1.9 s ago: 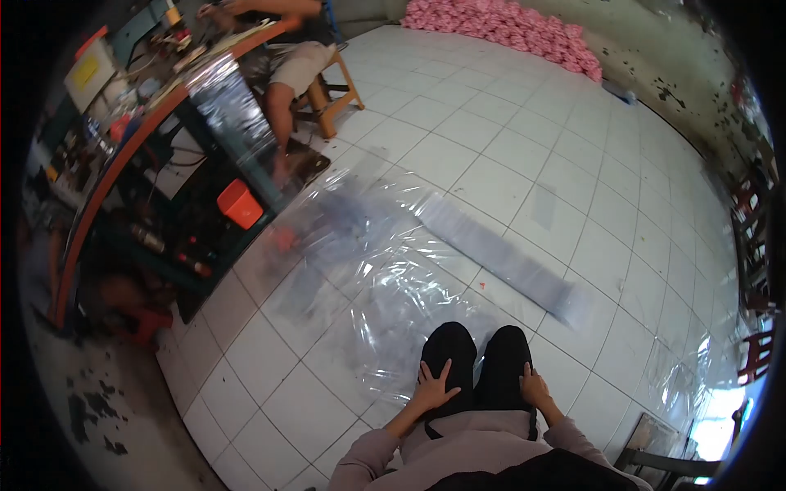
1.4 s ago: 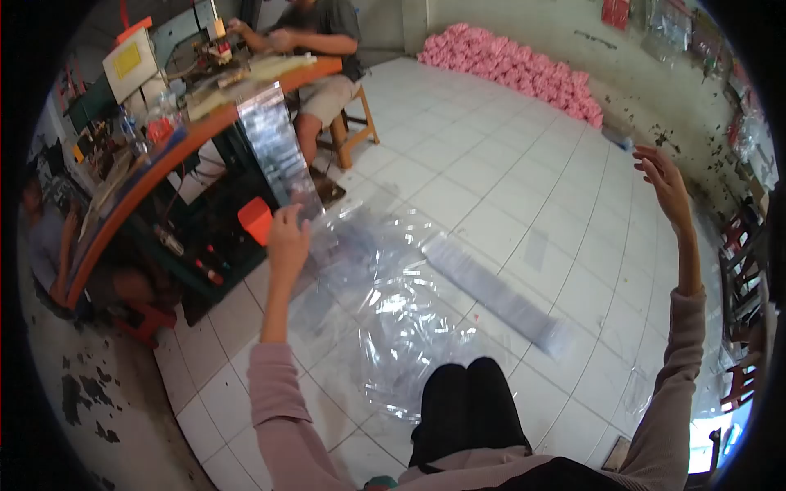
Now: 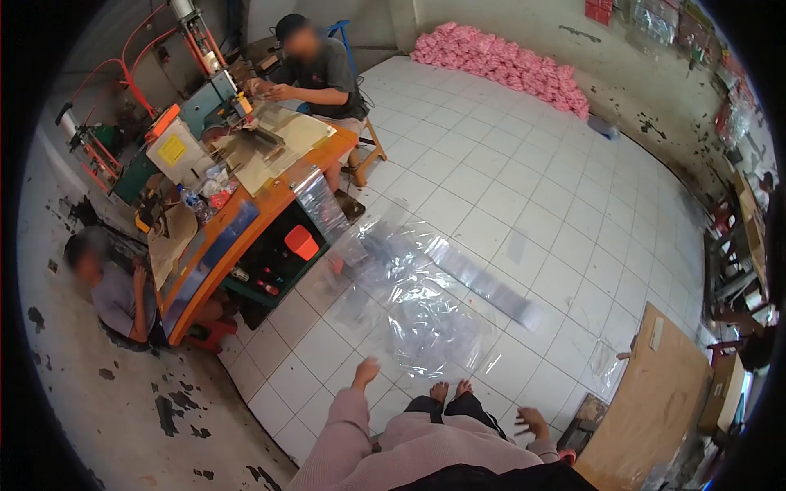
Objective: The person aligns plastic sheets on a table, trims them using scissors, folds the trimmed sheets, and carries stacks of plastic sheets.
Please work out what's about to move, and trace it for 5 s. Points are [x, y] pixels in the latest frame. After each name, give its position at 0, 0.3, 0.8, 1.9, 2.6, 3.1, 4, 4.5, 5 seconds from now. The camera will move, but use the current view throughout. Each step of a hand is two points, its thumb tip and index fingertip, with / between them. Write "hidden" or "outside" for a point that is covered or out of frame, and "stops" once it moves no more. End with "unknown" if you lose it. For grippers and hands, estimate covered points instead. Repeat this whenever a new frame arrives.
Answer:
left hand: [380, 366]/[378, 361] [474, 349]/[475, 343] [428, 397]/[424, 395] [591, 483]/[612, 464] [640, 397]/[656, 377] [648, 372]/[656, 358] [648, 373]/[651, 365] [613, 429]/[632, 409] [606, 444]/[623, 425]
right hand: [518, 411]/[517, 411] [516, 415]/[517, 411] [494, 441]/[492, 440] [579, 487]/[605, 480] [613, 454]/[633, 448] unknown

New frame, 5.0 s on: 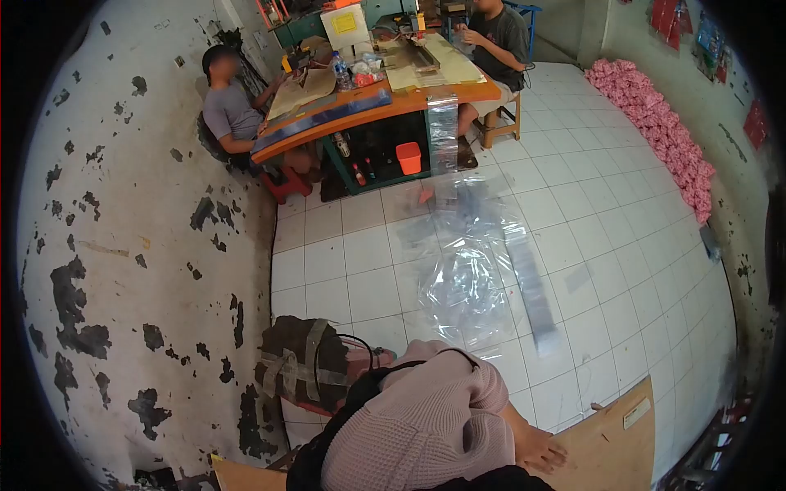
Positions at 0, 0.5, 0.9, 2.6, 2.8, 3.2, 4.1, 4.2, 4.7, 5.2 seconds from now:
right hand: [582, 489]/outside outside outside stops

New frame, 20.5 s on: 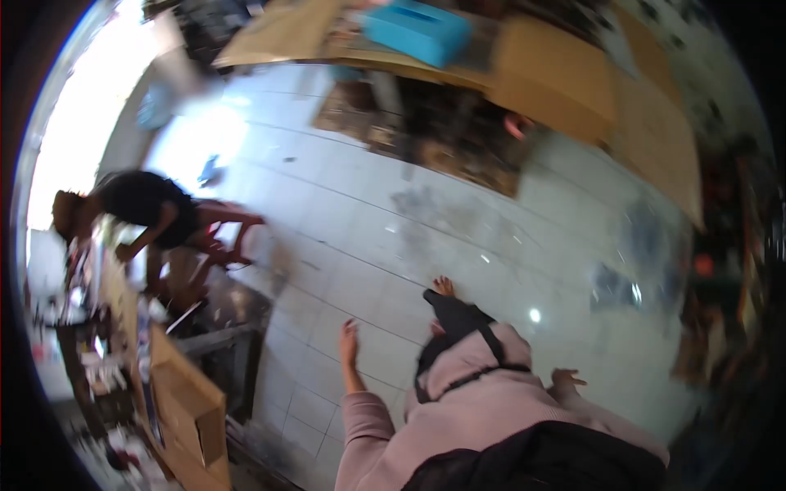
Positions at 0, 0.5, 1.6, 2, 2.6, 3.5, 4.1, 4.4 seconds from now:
left hand: [354, 326]/[353, 320] [315, 297]/[316, 299] [210, 138]/[212, 141] [191, 152]/[193, 156] [182, 125]/[185, 129] [178, 131]/[183, 134] [208, 155]/[215, 158] [215, 163]/[221, 164]
right hand: [545, 376]/[546, 379] [352, 183]/[368, 187] [239, 108]/[242, 111] [221, 104]/[225, 106] [204, 86]/[207, 87] [185, 102]/[187, 103] [183, 121]/[184, 120] [181, 125]/[182, 124]

